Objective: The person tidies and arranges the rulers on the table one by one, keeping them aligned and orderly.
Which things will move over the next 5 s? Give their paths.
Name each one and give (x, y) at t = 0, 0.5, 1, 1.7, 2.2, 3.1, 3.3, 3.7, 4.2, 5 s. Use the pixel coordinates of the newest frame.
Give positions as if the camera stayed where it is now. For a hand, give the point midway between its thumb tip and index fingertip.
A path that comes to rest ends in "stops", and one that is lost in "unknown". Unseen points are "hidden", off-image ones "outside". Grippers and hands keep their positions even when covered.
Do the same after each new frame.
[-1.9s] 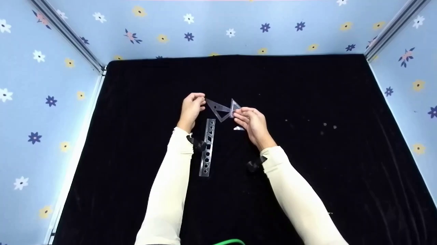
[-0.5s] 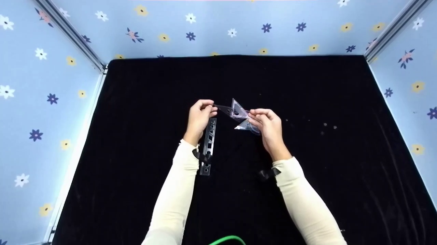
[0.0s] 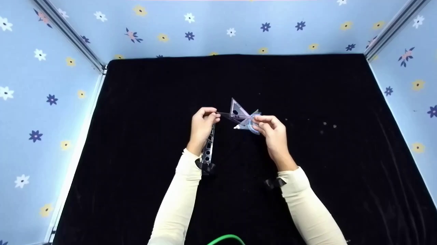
long narrow purple set square: (236, 117) (239, 125) (241, 131) (242, 139) (243, 143) (245, 150) (245, 150) (245, 153) (242, 157) (240, 159)
left hand: (211, 110) (214, 116) (215, 122) (215, 136) (216, 142) (220, 149) (221, 149) (219, 152) (217, 154) (214, 158)
right hand: (253, 118) (257, 126) (259, 132) (260, 141) (261, 145) (261, 146) (261, 147) (257, 150) (254, 153) (252, 156)

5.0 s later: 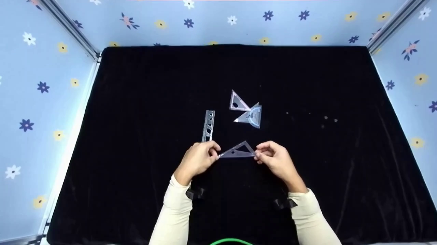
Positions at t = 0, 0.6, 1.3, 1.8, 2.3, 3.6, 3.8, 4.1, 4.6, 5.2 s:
left hand: (213, 150) (213, 148) (213, 148) (215, 148) (215, 142) (205, 135) (205, 135) (210, 142) (214, 149) (211, 155)

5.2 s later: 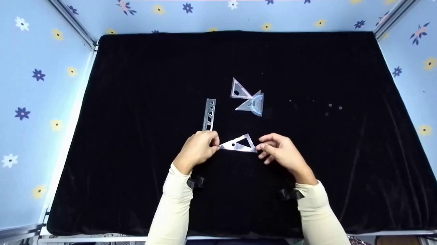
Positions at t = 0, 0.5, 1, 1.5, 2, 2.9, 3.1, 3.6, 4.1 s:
left hand: (212, 144) (213, 146) (214, 146) (214, 143) (218, 127) (224, 98) (224, 94) (227, 82) (229, 82)
right hand: (255, 141) (257, 141) (256, 140) (256, 139) (260, 129) (256, 98) (258, 96) (252, 95) (253, 94)

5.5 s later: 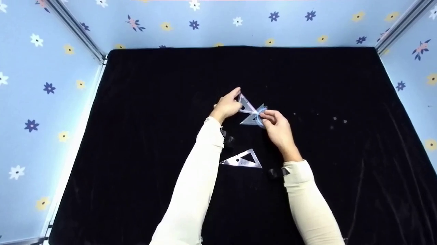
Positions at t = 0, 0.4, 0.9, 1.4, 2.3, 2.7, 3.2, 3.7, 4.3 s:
pink isosceles set square: (246, 106) (246, 106) (246, 106) (246, 106) (248, 107) (250, 105) (250, 106) (255, 112) (264, 120)
left hand: (234, 93) (234, 93) (236, 94) (235, 93) (234, 89) (233, 89) (231, 94) (239, 105) (243, 115)
right hand: (259, 113) (259, 114) (259, 114) (260, 113) (264, 111) (269, 109) (270, 106) (275, 111) (284, 119)

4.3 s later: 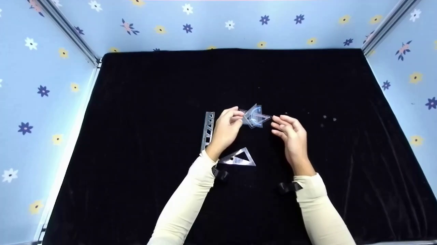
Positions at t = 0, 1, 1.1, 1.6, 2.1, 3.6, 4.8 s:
pink isosceles set square: (257, 118) (264, 124) (264, 125) (267, 129) (270, 132) (276, 142) (277, 153)
left hand: (237, 115) (243, 124) (243, 124) (246, 127) (248, 128) (254, 137) (259, 148)
right hand: (276, 117) (286, 124) (287, 125) (287, 128) (284, 129) (291, 137) (286, 149)

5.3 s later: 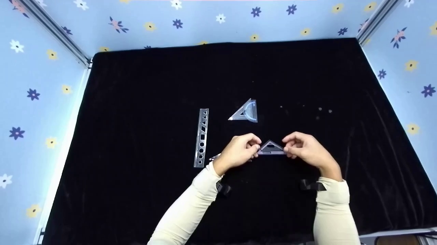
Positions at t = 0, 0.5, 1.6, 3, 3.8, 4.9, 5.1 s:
left hand: (255, 142) (255, 148) (254, 151) (254, 152) (256, 148) (253, 143) (252, 141)

